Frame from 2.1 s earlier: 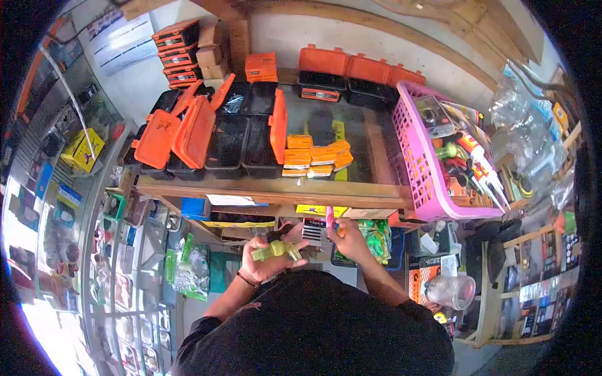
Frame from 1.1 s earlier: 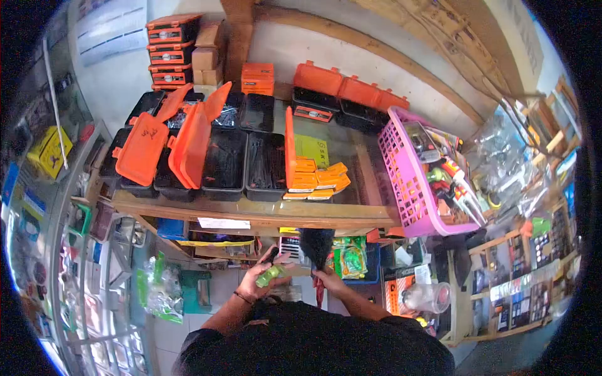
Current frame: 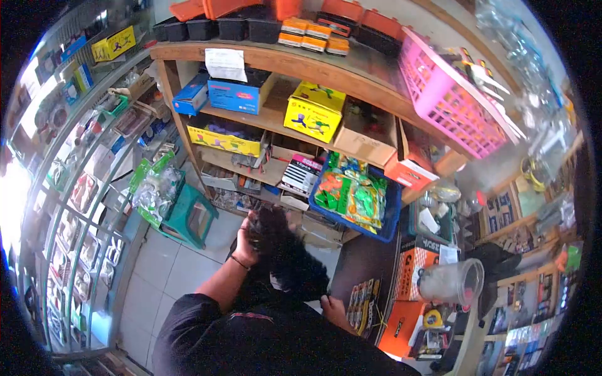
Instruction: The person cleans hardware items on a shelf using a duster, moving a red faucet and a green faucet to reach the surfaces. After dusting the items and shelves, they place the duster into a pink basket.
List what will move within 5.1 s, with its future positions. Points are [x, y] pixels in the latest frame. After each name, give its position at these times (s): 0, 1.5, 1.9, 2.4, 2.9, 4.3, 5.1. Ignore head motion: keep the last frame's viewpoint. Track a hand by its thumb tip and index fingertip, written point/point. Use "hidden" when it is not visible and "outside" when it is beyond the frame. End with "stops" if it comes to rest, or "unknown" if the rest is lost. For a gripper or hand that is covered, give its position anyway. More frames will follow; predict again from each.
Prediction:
black feather duster: [290, 258] [288, 265] [295, 235] [296, 226] [266, 239] [262, 237] [286, 233]
green plastic faucet: hidden [297, 244] [250, 212] [248, 201] [266, 191] [254, 189] [251, 194]
left hand: [253, 210]/[279, 209] [268, 206]/[307, 215] [237, 182]/[268, 185] [234, 172]/[267, 177] [242, 163]/[277, 171] [228, 161]/[265, 166] [237, 162]/[270, 166]
right hand: [322, 297]/[322, 305] [308, 309]/[311, 312] [301, 282]/[305, 294] [301, 277]/[304, 288] [294, 278]/[299, 291] [284, 275]/[291, 285] [294, 281]/[300, 292]

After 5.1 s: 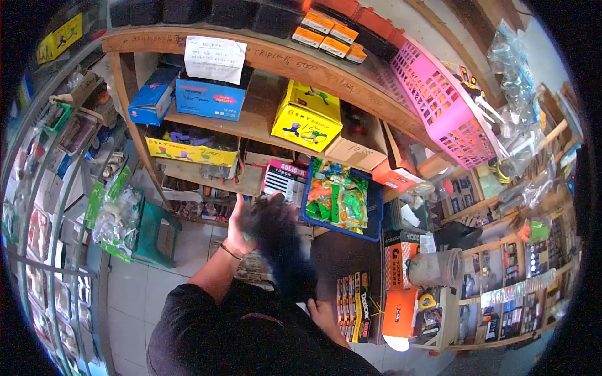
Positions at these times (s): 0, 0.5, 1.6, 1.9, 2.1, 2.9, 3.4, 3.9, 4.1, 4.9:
black feather duster: [283, 252] [299, 246] [281, 240] [277, 242] [290, 240] [294, 241] [283, 247] [288, 247] [300, 243] [293, 252]
green plastic faucet: [260, 229] [257, 231] [242, 233] [238, 244] [250, 241] [267, 242] [303, 196] [306, 194] [273, 229] [268, 247]
left hand: [237, 193]/[280, 195] [235, 196]/[275, 197] [216, 197]/[259, 193] [212, 204]/[255, 196] [218, 203]/[264, 194] [242, 198]/[283, 196] [262, 183]/[310, 189] [269, 180]/[312, 184] [259, 185]/[303, 188] [259, 197]/[304, 198]
right hand: [307, 300]/[311, 307] [315, 295]/[315, 304] [304, 289]/[309, 300] [310, 287]/[316, 296] [315, 289]/[319, 297] [316, 291]/[317, 301] [319, 291]/[323, 303] [317, 296]/[320, 306] [319, 296]/[319, 307] [323, 302]/[323, 309]

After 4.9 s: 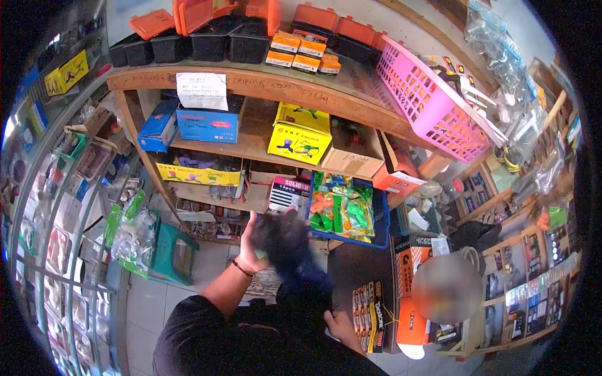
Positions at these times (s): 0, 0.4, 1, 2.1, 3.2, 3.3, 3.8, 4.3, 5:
black feather duster: [295, 262] [298, 264] [285, 255] [256, 274] [291, 271] [311, 266] [337, 278] [321, 302] [315, 299]
green plastic faucet: [261, 254] [254, 254] [234, 258] [247, 243] [250, 254] [268, 251] [306, 273] [350, 277] [324, 296]
left hand: [249, 208]/[292, 208] [231, 215]/[269, 209] [212, 218]/[251, 209] [207, 220]/[248, 211] [243, 214]/[285, 213] [253, 215]/[289, 215] [282, 236]/[325, 229] [313, 280]/[354, 263] [310, 283]/[348, 267]
right hand: [326, 310]/[328, 317] [331, 303]/[329, 314] [318, 298]/[320, 309] [308, 299]/[317, 308] [325, 312]/[326, 325] [325, 318]/[326, 330] [362, 320]/[360, 328] [360, 332]/[360, 334] [356, 328]/[358, 334]

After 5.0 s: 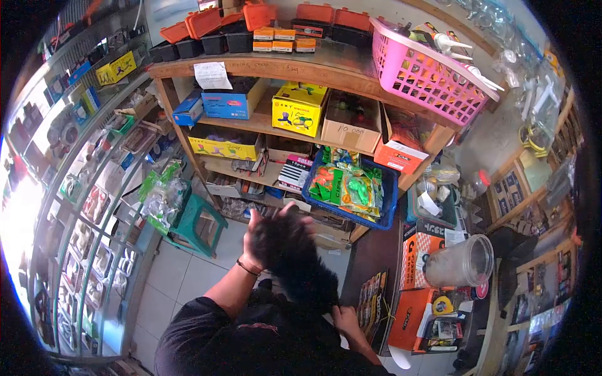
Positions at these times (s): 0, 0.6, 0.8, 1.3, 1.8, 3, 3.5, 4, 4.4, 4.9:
black feather duster: [297, 263] [300, 249] [292, 254] [309, 240] [290, 228] [295, 201] [291, 210] [295, 208] [284, 206] [282, 209]
green plastic faucet: [277, 235] [266, 251] [266, 245] [265, 231] [245, 206] [244, 161] [238, 164] [240, 168] [235, 167] [229, 170]
left hand: [254, 207]/[297, 204] [249, 210]/[284, 204] [256, 202]/[294, 201] [245, 195]/[280, 194] [233, 167]/[270, 166] [236, 130]/[266, 134] [239, 129]/[272, 134] [240, 132]/[273, 138] [234, 132]/[266, 136] [227, 138]/[255, 138]
right hand: [333, 305]/[337, 315] [330, 293]/[330, 300] [329, 294]/[329, 301] [330, 290]/[330, 302] [319, 271]/[323, 285] [312, 252]/[311, 271] [309, 258]/[311, 276] [305, 259]/[307, 272] [302, 253]/[304, 270] [302, 253]/[302, 271]

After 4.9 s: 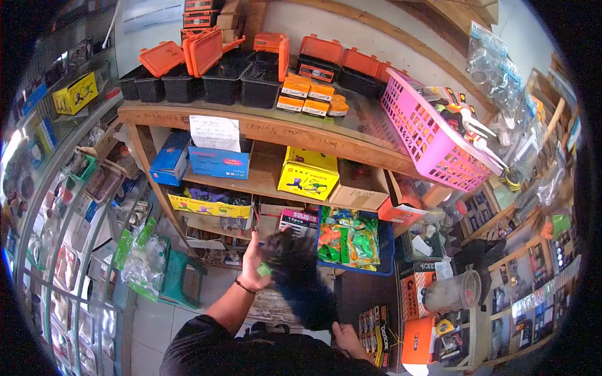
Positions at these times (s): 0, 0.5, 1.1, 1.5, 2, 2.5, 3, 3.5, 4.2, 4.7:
black feather duster: [301, 280] [307, 267] [287, 273] [282, 280] [279, 281] [302, 271] [277, 290] [297, 271] [290, 268] [290, 266]
green plastic faucet: [264, 269] [265, 261] [243, 269] [240, 276] [241, 276] [254, 268] [258, 265] [261, 262] [257, 255] [260, 254]
left hand: [253, 229]/[287, 227] [242, 228]/[277, 224] [226, 230]/[259, 225] [225, 235]/[263, 229] [229, 233]/[266, 229] [231, 236]/[268, 233] [228, 233]/[269, 228] [240, 226]/[275, 221] [242, 221]/[275, 220] [247, 218]/[279, 219]
right hand: [334, 321]/[334, 334] [329, 318]/[329, 330] [321, 316]/[324, 328] [319, 319]/[322, 330] [320, 319]/[325, 329] [327, 318]/[327, 330] [319, 324]/[323, 333] [324, 314]/[326, 331] [317, 309]/[320, 324] [313, 310]/[313, 322]

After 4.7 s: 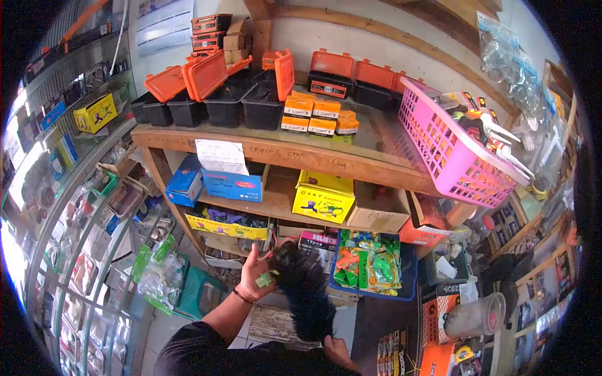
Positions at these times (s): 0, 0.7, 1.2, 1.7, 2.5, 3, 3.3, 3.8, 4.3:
black feather duster: [304, 290] [314, 277] [327, 277] [349, 289] [353, 286] [346, 284] [344, 287] [344, 285] [335, 295]
green plastic faucet: [265, 279] [282, 263] [300, 273] [351, 301] [342, 298] [329, 300] [327, 304] [319, 303] [312, 311]
left hand: [253, 242]/[288, 244] [264, 224]/[302, 227] [286, 232]/[322, 230] [338, 258]/[373, 245] [329, 254]/[367, 243] [308, 262]/[345, 254] [303, 261]/[351, 251] [294, 273]/[331, 266] [295, 267]/[337, 256]
right hand: [325, 336]/[324, 348] [333, 324]/[329, 336] [355, 319]/[356, 335] [386, 324]/[386, 335] [386, 324]/[385, 337] [370, 329]/[370, 340] [373, 329]/[373, 341] [365, 333]/[368, 342] [371, 333]/[372, 347]

